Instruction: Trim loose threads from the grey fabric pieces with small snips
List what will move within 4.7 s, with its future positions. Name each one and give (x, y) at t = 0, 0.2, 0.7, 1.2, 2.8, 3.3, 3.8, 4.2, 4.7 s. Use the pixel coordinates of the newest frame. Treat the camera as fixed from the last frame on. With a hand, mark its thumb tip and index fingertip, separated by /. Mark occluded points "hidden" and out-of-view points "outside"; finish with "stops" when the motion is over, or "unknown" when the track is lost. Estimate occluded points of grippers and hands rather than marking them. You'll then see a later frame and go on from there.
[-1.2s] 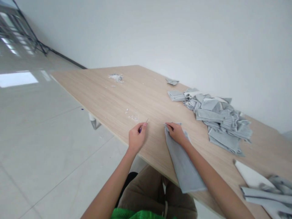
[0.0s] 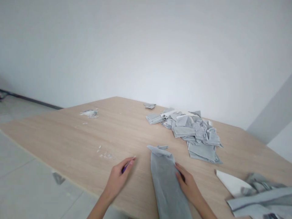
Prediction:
small purple thread snips: (126, 165) (144, 156) (157, 138) (156, 145) (154, 134) (206, 125) (182, 148) (173, 155) (164, 163)
long grey fabric piece: (168, 184) (168, 181) (163, 168) (167, 180) (179, 174) (199, 157) outside outside outside
left hand: (134, 160)/(137, 158) (153, 156)/(154, 152) (163, 140)/(163, 140) (163, 148)/(162, 144) (160, 139)/(155, 141) (215, 130)/(206, 133) (194, 155)/(187, 149) (184, 160)/(181, 156) (173, 163)/(173, 160)
right hand: (177, 172)/(173, 164) (179, 166)/(175, 159) (169, 159)/(169, 150) (169, 158)/(168, 150) (180, 149)/(178, 144) (204, 149)/(191, 146) outside outside (276, 179)/(267, 173)

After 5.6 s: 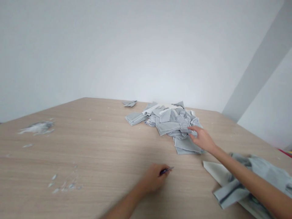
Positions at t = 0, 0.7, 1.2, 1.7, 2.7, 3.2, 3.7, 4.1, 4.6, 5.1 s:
small purple thread snips: (166, 171) (166, 173) (165, 170) (150, 158) (143, 177) (145, 176) (163, 204) (156, 177) (153, 170) (157, 160)
folded square grey fabric piece: (168, 127) (172, 126) (177, 126) (193, 148) (193, 198) (169, 197) (170, 193) (169, 197) (168, 193) (169, 193)
left hand: (169, 172)/(171, 174) (167, 176)/(173, 174) (168, 172)/(172, 170) (162, 165)/(157, 143) (161, 177)/(148, 191) (151, 177)/(156, 169) (168, 211)/(166, 194) (164, 180)/(158, 189) (159, 175)/(152, 183) (167, 164)/(162, 168)
right hand: (190, 134)/(187, 129) (181, 118)/(179, 118) (186, 107)/(185, 109) (187, 125)/(186, 128) (202, 163)/(195, 163) (191, 173)/(183, 166) (183, 194)/(176, 187) (176, 182)/(172, 168) (165, 164)/(164, 168) (168, 163)/(167, 167)

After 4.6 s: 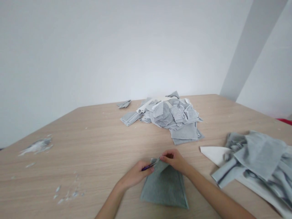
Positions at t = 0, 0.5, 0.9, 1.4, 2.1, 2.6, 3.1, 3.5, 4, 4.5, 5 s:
small purple thread snips: (149, 166) (152, 156) (151, 159) (152, 160) (151, 161) (150, 160) (150, 160) (151, 161) (155, 164) (158, 165) (159, 162)
left hand: (155, 170)/(149, 178) (161, 158)/(158, 162) (161, 160)/(159, 166) (162, 161)/(160, 167) (162, 164)/(160, 164) (161, 161)/(159, 167) (161, 161)/(158, 168) (161, 163)/(160, 168) (159, 165)/(160, 154) (160, 167)/(162, 158) (159, 167)/(162, 157)
right hand: (159, 158)/(160, 162) (162, 157)/(163, 160) (161, 162)/(160, 162) (162, 161)/(162, 163) (163, 160)/(163, 163) (163, 162)/(163, 162) (163, 162)/(163, 163) (162, 163)/(162, 164) (162, 166)/(163, 167) stops

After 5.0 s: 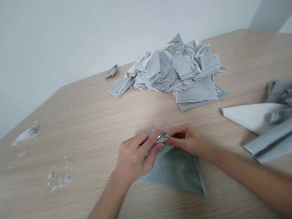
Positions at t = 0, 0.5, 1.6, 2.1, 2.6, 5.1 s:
folded square grey fabric piece: (176, 167) (176, 166) (175, 165) (174, 166) (174, 164) (175, 178)
left hand: (158, 145)/(161, 132) (159, 145)/(162, 132) (159, 146)/(162, 134) (160, 145)/(163, 134) (161, 141)/(164, 132) (160, 154)/(160, 146)
right hand: (163, 146)/(163, 144) (163, 147)/(163, 146) (164, 145)/(171, 150) (164, 144)/(168, 148) (164, 142)/(167, 144) (43, 176)/(9, 184)

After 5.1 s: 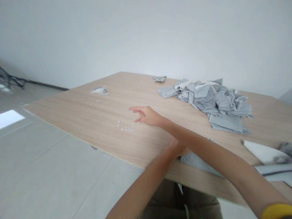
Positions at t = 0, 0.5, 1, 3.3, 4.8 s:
small purple thread snips: hidden (188, 136) (179, 131) (178, 130) (179, 133)
folded square grey fabric piece: (199, 162) (201, 151) (193, 146) outside hidden
ribbed grey fabric piece: (224, 102) (224, 102) (224, 102) (224, 102) (280, 77)
left hand: (194, 143)/(193, 139) (194, 137)/(191, 139) (184, 132)/(179, 129) (182, 129)/(182, 131) (181, 133)/(182, 133)
right hand: (140, 117)/(128, 112) (230, 136)/(226, 129) (212, 154)/(211, 143) outside (289, 67)/(282, 72)

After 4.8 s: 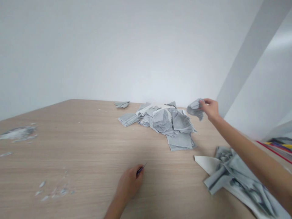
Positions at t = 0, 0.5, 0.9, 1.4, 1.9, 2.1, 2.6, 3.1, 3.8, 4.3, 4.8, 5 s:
small purple thread snips: (141, 170) (141, 169) (141, 170) (142, 170) (142, 171) (143, 171) (143, 172) (144, 174) (154, 173) (168, 171) (139, 178) (125, 172)
ribbed grey fabric piece: (196, 109) (267, 149) (277, 184) (277, 184) (277, 184) (277, 184) (277, 184) (277, 184) (277, 184) hidden hidden hidden
wide light grey fabric piece: (182, 121) (182, 121) (182, 121) (182, 121) (182, 121) (182, 121) (180, 121) (183, 122) (192, 163) (190, 177) (173, 191) (174, 195)
left hand: (142, 170)/(144, 168) (143, 169)/(144, 167) (143, 169)/(144, 167) (143, 171)/(144, 168) (143, 172)/(144, 168) (143, 172)/(145, 169) (143, 174)/(145, 170) (143, 176)/(146, 171) (173, 176)/(158, 150) (180, 171)/(174, 173) (159, 191)/(151, 177) (137, 190)/(138, 163)
right hand: (200, 101)/(199, 103) (279, 128)/(281, 134) unknown

